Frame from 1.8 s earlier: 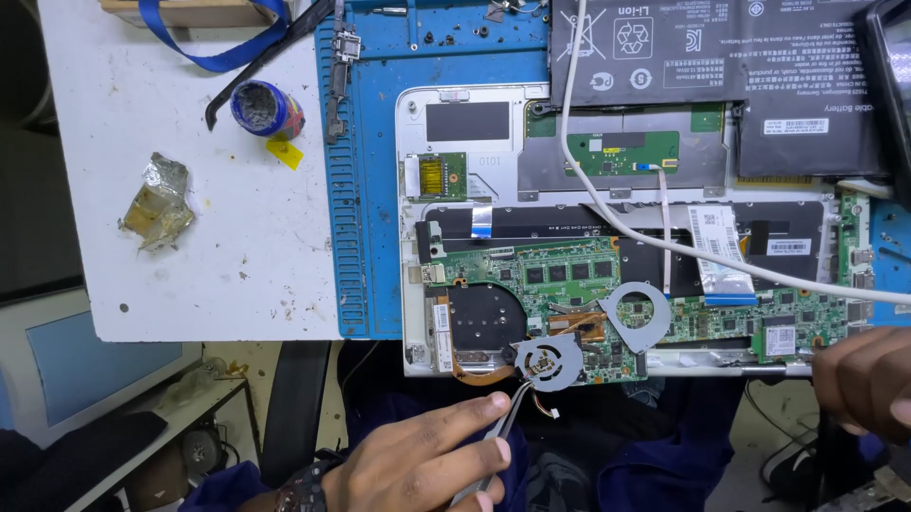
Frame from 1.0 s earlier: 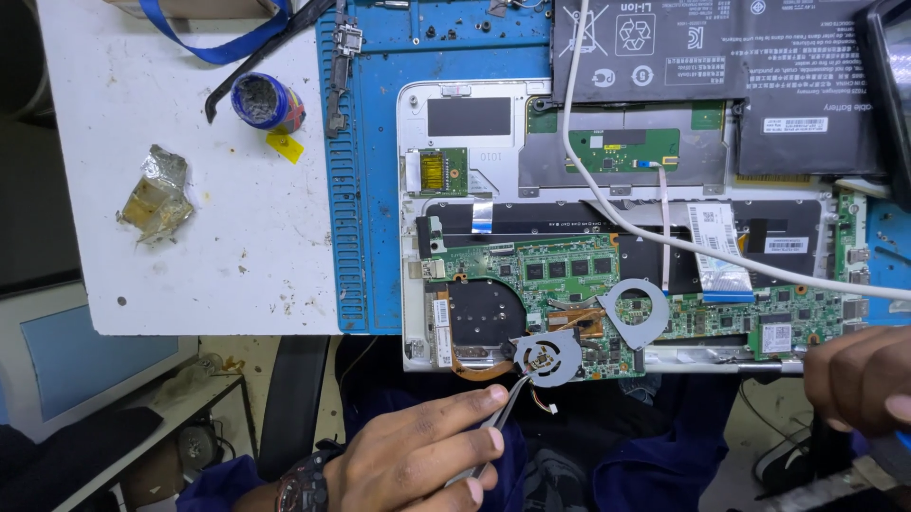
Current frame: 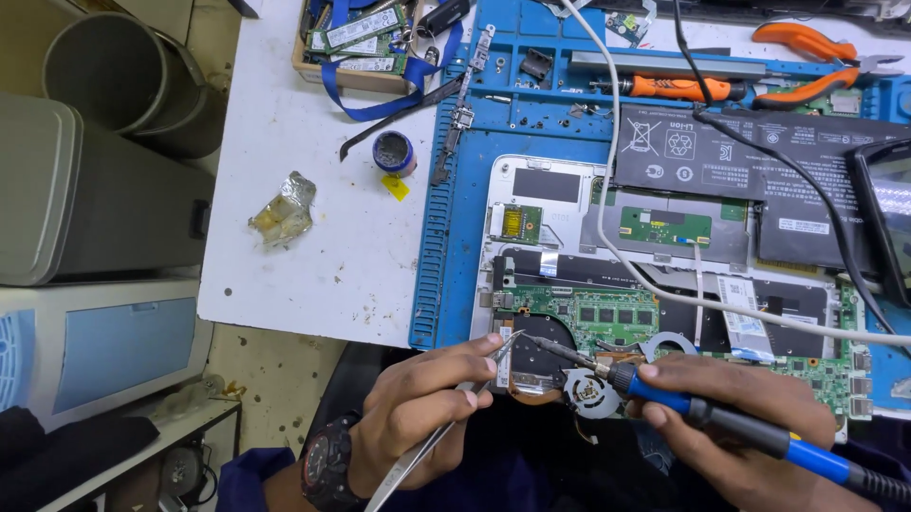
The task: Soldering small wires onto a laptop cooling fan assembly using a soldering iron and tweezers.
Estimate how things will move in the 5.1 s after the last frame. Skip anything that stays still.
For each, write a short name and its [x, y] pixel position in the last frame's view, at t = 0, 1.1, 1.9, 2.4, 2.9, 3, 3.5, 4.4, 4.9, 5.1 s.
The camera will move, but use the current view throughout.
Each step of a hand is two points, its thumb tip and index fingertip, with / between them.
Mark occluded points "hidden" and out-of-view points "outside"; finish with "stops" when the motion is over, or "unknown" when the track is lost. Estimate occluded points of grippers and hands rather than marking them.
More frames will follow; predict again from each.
blue and black soldering iron: [705, 414] [710, 414] [714, 424] [714, 428] [715, 427] [715, 426] [718, 431] [726, 431] [742, 431] [743, 428]
curved metal tweezers: [433, 435] [435, 430] [449, 440] [447, 441] [445, 438] [445, 438] [446, 439] [457, 439] [465, 437] [470, 443]
left hand: [480, 398]/[470, 396] [479, 404]/[465, 404] [482, 413]/[478, 415] [485, 416]/[479, 418] [479, 415]/[473, 417] [479, 414]/[470, 418] [484, 415]/[474, 419] [479, 428]/[475, 432] [484, 440]/[488, 430] [494, 442]/[495, 434]
right hand: [649, 407]/[646, 364] [656, 409]/[657, 360] [669, 425]/[658, 388] [661, 423]/[655, 392] [664, 423]/[654, 388] [665, 423]/[655, 387] [665, 429]/[656, 393] [667, 425]/[662, 386] [683, 426]/[685, 376] [686, 419]/[693, 378]

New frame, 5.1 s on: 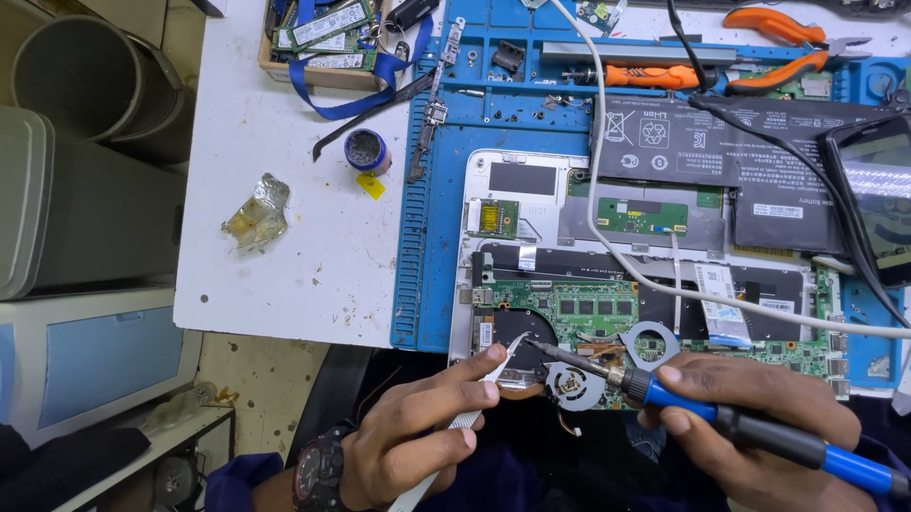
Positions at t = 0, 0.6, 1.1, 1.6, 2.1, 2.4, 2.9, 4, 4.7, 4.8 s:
blue and black soldering iron: [719, 415] [707, 433] [714, 427] [713, 449] [717, 455] [728, 445] [721, 428] [787, 419] [798, 429] [799, 429]
curved metal tweezers: [448, 442] [431, 434] [397, 421] [395, 338] [402, 336] [394, 339] [394, 367] [488, 443] [528, 454] [528, 456]
left hand: [473, 440]/[472, 433] [470, 422]/[449, 412] [455, 411]/[412, 395] [416, 346]/[397, 324] [414, 342]/[399, 318] [420, 347]/[397, 326] [427, 370]/[402, 354] [500, 463]/[488, 445] [545, 472]/[527, 480] [547, 476]/[532, 478]
right hand: [664, 408]/[670, 368] [645, 431]/[646, 381] [663, 423]/[657, 376] [662, 442]/[659, 397] [661, 453]/[665, 412] [675, 439]/[672, 390] [664, 418]/[659, 372] [740, 422]/[733, 367] [752, 428]/[742, 371] [754, 437]/[743, 372]

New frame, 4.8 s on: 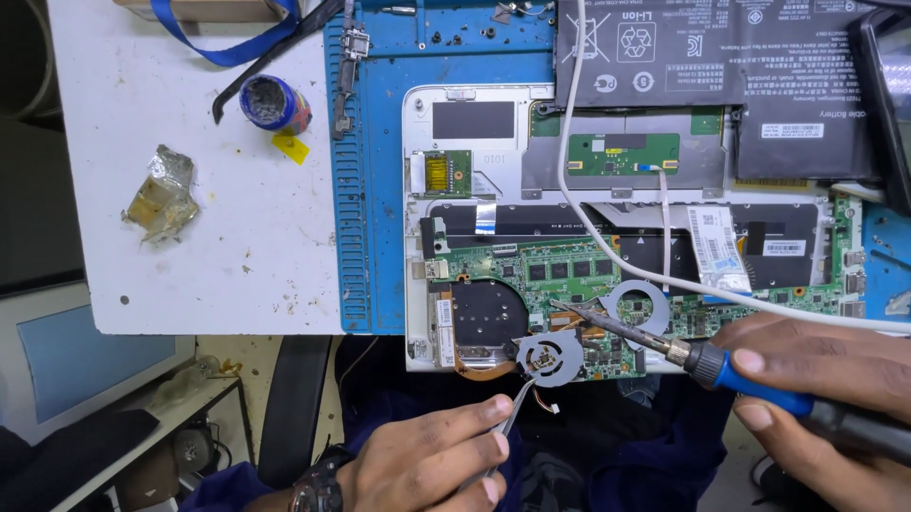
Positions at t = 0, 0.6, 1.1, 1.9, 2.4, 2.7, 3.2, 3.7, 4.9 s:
blue and black soldering iron: [803, 407] [799, 407] [804, 409] [808, 416] [806, 413] [813, 415] [815, 417] [810, 429] [709, 449]
curved metal tweezers: [488, 457] [491, 452] [489, 449] [444, 435] [451, 423] [454, 420] [450, 420] [449, 420] [442, 415]
left hand: [509, 478]/[492, 481] [510, 482]/[503, 472] [510, 475]/[502, 470] [522, 397]/[529, 386] [521, 379]/[533, 374] [516, 372]/[537, 379] [532, 380]/[527, 378] [532, 380]/[524, 372] [524, 387]/[520, 374]
right hand: [749, 413]/[738, 342] [746, 405]/[733, 341] [750, 406]/[735, 341] [756, 417]/[739, 353] [753, 410]/[731, 347] [759, 411]/[738, 348] [761, 417]/[735, 347] [754, 436]/[735, 370] [660, 435]/[634, 399]

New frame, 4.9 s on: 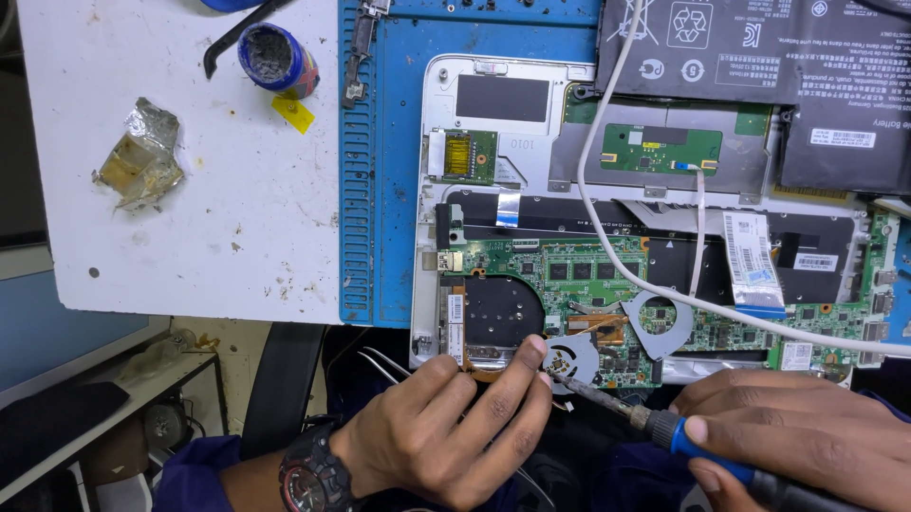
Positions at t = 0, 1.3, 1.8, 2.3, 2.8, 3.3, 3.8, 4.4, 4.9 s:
blue and black soldering iron: [749, 476] [767, 472] [766, 475] [780, 472] [796, 475] [906, 458] outside [861, 482] [871, 475]
curved metal tweezers: [455, 424] [458, 423] [460, 423] [463, 422] [459, 424] [463, 438] [479, 462] [624, 477] [631, 491]
left hand: [547, 397]/[541, 382] [547, 398]/[542, 379] [547, 395]/[543, 379] [548, 394]/[543, 380] [549, 394]/[544, 388] [545, 413]/[541, 398] [583, 457]/[588, 438] [763, 456]/[747, 393] [771, 447]/[796, 399]
right hand: [692, 456]/[666, 417] [717, 458]/[694, 399] [715, 467]/[687, 413] [731, 478]/[701, 407] [761, 499]/[725, 415] [869, 465]/[840, 413] outside [795, 483]/[766, 425] [796, 479]/[788, 420]

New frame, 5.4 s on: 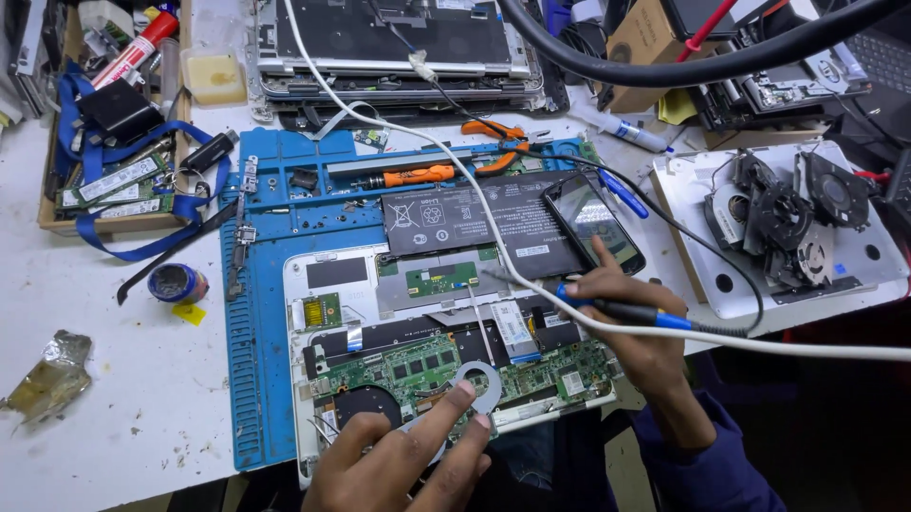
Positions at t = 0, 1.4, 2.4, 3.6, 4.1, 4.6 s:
blue and black soldering iron: [598, 304] [514, 422] [570, 384] [562, 390] stops
curved metal tweezers: [403, 484] [399, 474] outside outside stops
left hand: [481, 463]/[490, 416] [464, 419]/[462, 372] [393, 472]/[396, 455] [387, 462]/[407, 462] [385, 455]/[402, 447] [391, 456]/[406, 455]
right hand: [572, 309]/[570, 293] [502, 438]/[476, 410] [558, 405]/[541, 367] [540, 412]/[528, 375] stops

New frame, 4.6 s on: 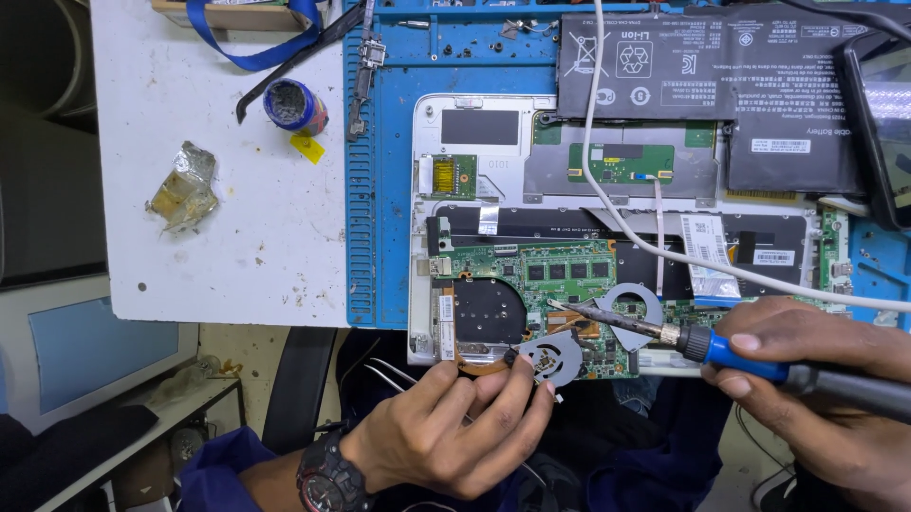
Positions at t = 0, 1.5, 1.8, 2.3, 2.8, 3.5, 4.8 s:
curved metal tweezers: [461, 431] [469, 424] [489, 419] [490, 411] [490, 408] [467, 406] [463, 416]
left hand: [527, 379]/[545, 382] [544, 389]/[549, 376] [548, 371]/[556, 374] [534, 369]/[559, 376] [532, 364]/[552, 373] [547, 392]/[538, 382] [534, 379]/[545, 379]
right hand: [732, 383]/[733, 335] [720, 386]/[716, 334] [713, 373]/[717, 340] [722, 386]/[718, 340] [718, 384]/[722, 344] [722, 389]/[721, 339] [725, 405]/[716, 342]

